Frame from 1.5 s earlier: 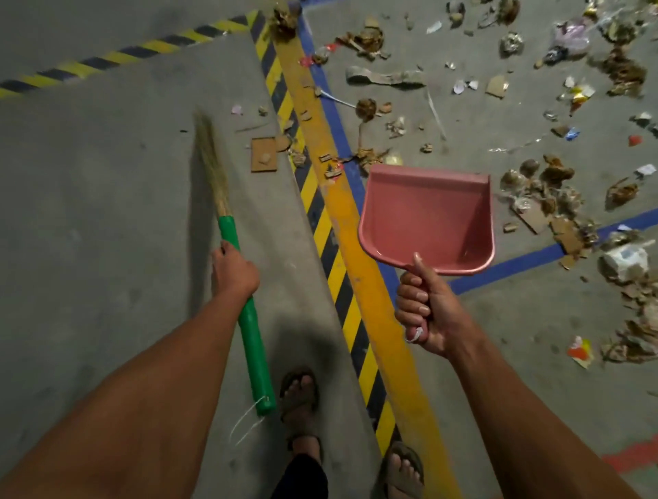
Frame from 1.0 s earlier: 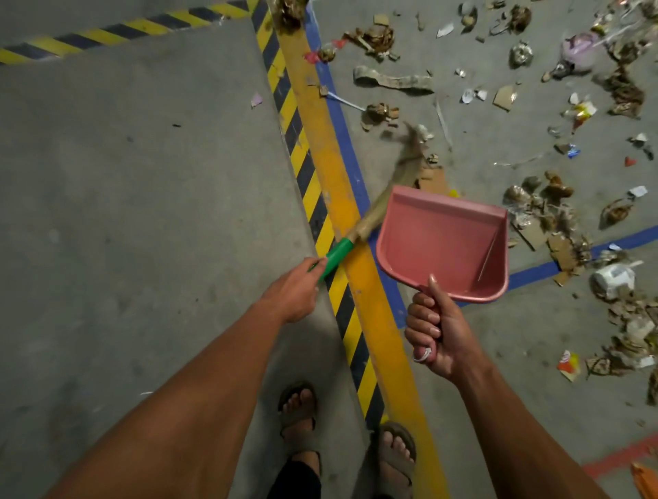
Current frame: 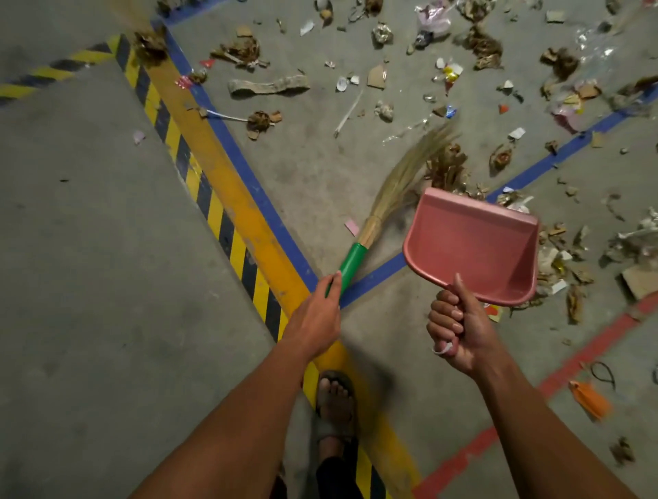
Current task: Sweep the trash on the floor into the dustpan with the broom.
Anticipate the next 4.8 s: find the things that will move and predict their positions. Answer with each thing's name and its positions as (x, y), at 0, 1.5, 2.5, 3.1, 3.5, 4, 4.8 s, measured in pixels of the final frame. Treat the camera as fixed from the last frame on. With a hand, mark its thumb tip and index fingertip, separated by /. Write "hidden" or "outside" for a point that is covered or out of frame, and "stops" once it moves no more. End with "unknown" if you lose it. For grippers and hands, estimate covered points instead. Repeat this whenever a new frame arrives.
grass broom with green handle: (357, 253) (299, 239) (64, 206) (95, 153) (248, 162) (162, 117) (208, 69)
pink plastic dustpan: (473, 248) (333, 190) (126, 116) (228, 63) (284, 108) (286, 84) (296, 36)
beige fabric strap: (268, 85) (268, 85) (268, 85) (303, 67) (315, 72) (377, 22) (377, 22)
left hand: (337, 307)/(335, 272) (274, 282)/(279, 259) (73, 245)/(61, 224) (99, 202)/(86, 177) (221, 201)/(234, 176) (166, 167)/(152, 138) (190, 118)/(190, 87)
right hand: (454, 275)/(455, 304) (327, 225)/(327, 253) (140, 149)/(141, 165) (226, 101)/(229, 124) (276, 142)/(275, 165) (274, 123)/(271, 146) (286, 75)/(283, 94)

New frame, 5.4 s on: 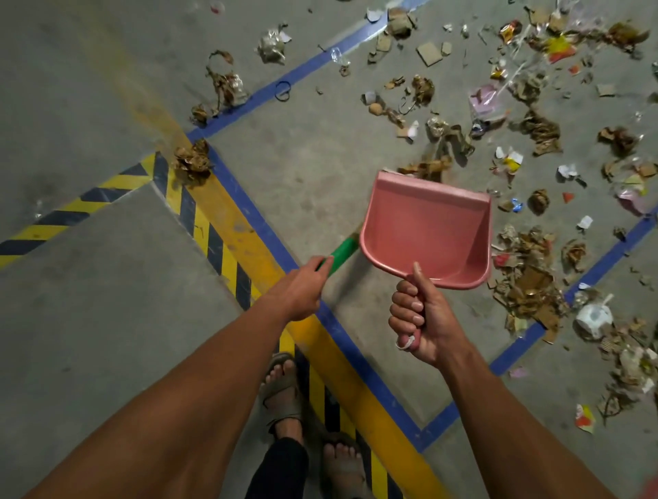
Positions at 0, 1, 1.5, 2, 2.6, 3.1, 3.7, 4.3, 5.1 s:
grass broom with green handle: (350, 245) (413, 265) (321, 191) (349, 215) (154, 213) (227, 173) outside (77, 205) (169, 127)
pink plastic dustpan: (428, 229) (489, 224) (474, 209) (431, 187) (294, 166) (280, 143) (142, 123) (91, 131) (214, 90)
large crumpled brown paper ball: (192, 162) (192, 162) (192, 162) (192, 162) (192, 162) (467, 101) hidden hidden (496, 99)
crumpled brown paper scraps: (426, 170) (506, 181) stops
left hand: (312, 292)/(326, 256) (386, 287)/(406, 261) (320, 231)/(310, 207) (331, 246)/(341, 212) (165, 249)/(151, 236) (194, 224)/(204, 186) (34, 245)/(4, 239) (78, 250)/(72, 226) (149, 171)/(151, 140)
right hand: (413, 264)/(414, 294) (470, 258)/(471, 286) (455, 247)/(457, 277) (418, 228)/(422, 256) (293, 207)/(298, 232) (277, 185)/(279, 211) (155, 167)/(167, 188) (110, 171)/(120, 188) (218, 133)/(224, 147)

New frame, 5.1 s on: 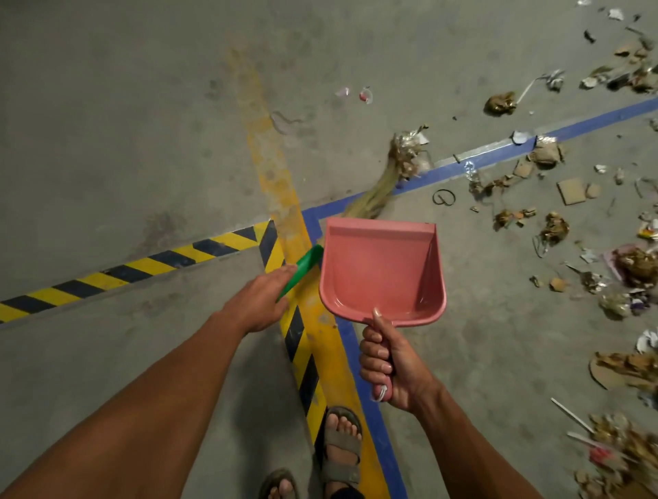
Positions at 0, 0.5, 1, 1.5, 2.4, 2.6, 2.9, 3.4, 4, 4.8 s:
grass broom with green handle: (311, 257) (265, 163) (322, 165) (364, 136) (481, 151) (437, 96) (406, 127) (504, 189) (495, 221) (452, 228)
pink plastic dustpan: (382, 272) (402, 204) (366, 179) (433, 161) (573, 215) (561, 175) (530, 174) (581, 222) (622, 263) outside
small crumpled brown paper wad: (501, 103) (501, 103) (501, 103) (501, 103) (501, 103) (501, 103) (501, 103) (656, 147) outside outside
left hand: (282, 299)/(292, 265) (250, 217)/(242, 186) (304, 196)/(310, 180) (316, 170)/(335, 141) (431, 178)/(451, 152) (407, 133)/(409, 111) (390, 152)/(385, 144) (466, 200)/(502, 182) (468, 249)/(470, 237) (438, 264)/(430, 244)
right hand: (372, 314)/(379, 341) (389, 248)/(393, 277) (352, 213)/(349, 234) (411, 197)/(407, 220) (540, 247)/(536, 271) (528, 209)/(526, 233) (505, 207)/(502, 230) (549, 251)/(546, 273) (583, 286)/(575, 310) (614, 347)/(605, 373)

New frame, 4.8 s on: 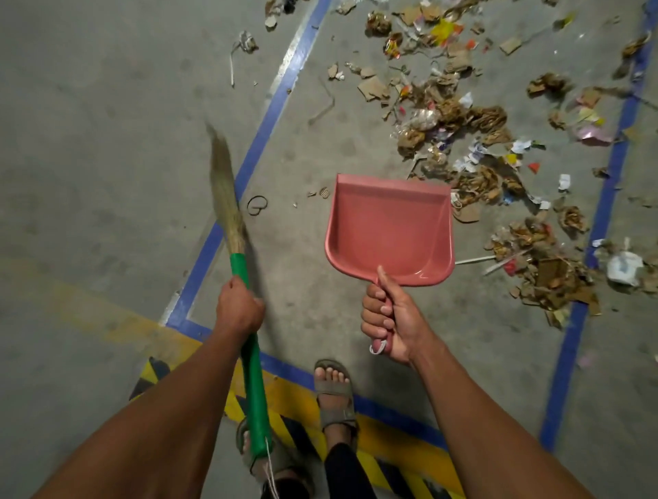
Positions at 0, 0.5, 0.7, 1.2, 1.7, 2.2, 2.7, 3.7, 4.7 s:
grass broom with green handle: (239, 262) (370, 282) (368, 242) (395, 283) (324, 202) (251, 192) (201, 102) (235, 43) (171, 28)
pink plastic dustpan: (391, 230) (434, 241) (462, 252) (491, 297) (451, 231) (329, 161) (263, 77) outside outside
left hand: (254, 300)/(238, 288) (358, 300)/(375, 267) (341, 301)/(345, 259) (389, 324)/(382, 297) (317, 260)/(306, 221) (260, 226)/(249, 217) (194, 157)/(188, 129) (210, 81)/(225, 46) (154, 46)/(171, 19)
right hand: (376, 268)/(381, 297) (418, 282)/(423, 313) (442, 292)/(446, 323) (467, 329)/(470, 359) (430, 272)/(432, 304) (320, 199)/(324, 224) (256, 118)/(256, 139) (269, 29)/(270, 42) outside

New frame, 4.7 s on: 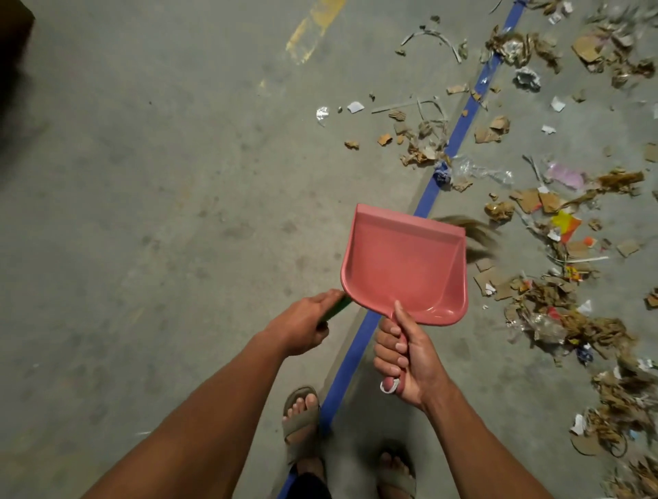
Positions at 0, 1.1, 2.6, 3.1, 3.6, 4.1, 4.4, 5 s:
grass broom with green handle: (340, 302) (404, 203) (324, 75) (454, 147) (411, 18) (452, 92) (475, 47) (424, 8)
pink plastic dustpan: (405, 264) (481, 179) (479, 94) (548, 99) (558, 45) (539, 39) (569, 9) outside
crumpled white paper ball: (526, 78) (526, 78) (526, 78) (526, 78) (526, 78) (526, 78) (555, 59) outside
left hand: (321, 325)/(340, 288) (370, 221)/(406, 198) (324, 110)/(316, 104) (433, 151)/(451, 144) (395, 56)/(393, 41) (438, 95)/(455, 93) (425, 60)/(450, 46) (411, 35)/(409, 30)
right hand: (394, 303)/(395, 334) (466, 215)/(467, 238) (455, 126)/(452, 144) (525, 129)/(526, 143) (537, 76)/(539, 91) (521, 66)/(524, 75) (548, 36)/(548, 46) (503, 19)/(504, 28)

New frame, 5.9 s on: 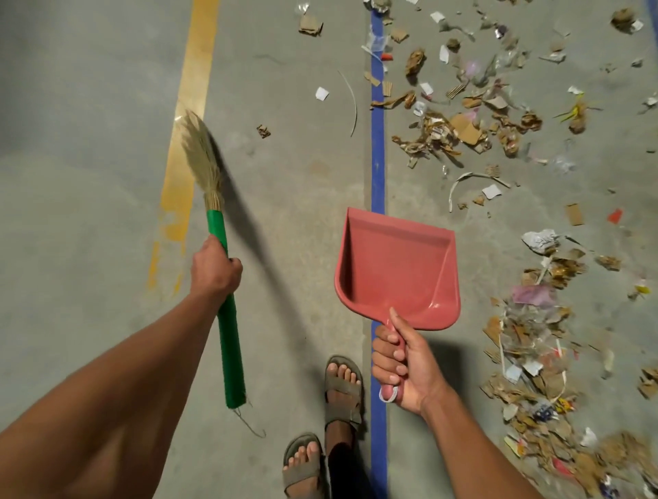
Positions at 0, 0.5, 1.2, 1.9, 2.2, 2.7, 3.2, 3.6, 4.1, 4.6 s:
grass broom with green handle: (216, 219) (390, 245) (261, 145) (321, 98) (224, 99) (344, 151) (215, 44) (260, 64) (349, 51) (232, 2)
pink plastic dustpan: (398, 270) (459, 203) (419, 134) (395, 76) (378, 82) (393, 86) (364, 32) (369, 21) outside outside
crumpled white paper ball: (540, 241) (555, 214) (543, 221) (543, 221) (543, 221) (543, 221) hidden hidden hidden hidden
folded cardboard square: (311, 25) (311, 25) (311, 25) (311, 25) (311, 25) (311, 25) (311, 25) (311, 25) outside outside
left hand: (230, 261)/(218, 254) (372, 252)/(399, 243) (272, 177)/(263, 171) (280, 145)/(301, 112) (239, 138)/(223, 126) (326, 154)/(350, 160) (227, 89)/(213, 75) (267, 97)/(257, 84) (307, 76)/(338, 55) (242, 32)/(233, 27)
right hand: (388, 310)/(395, 341) (446, 242)/(453, 268) (407, 172)/(413, 195) (384, 116)/(388, 137) (369, 121)/(373, 141) (383, 123)/(387, 142) (353, 72)/(356, 91) (361, 57)/(366, 72) (394, 30)/(398, 43) outside

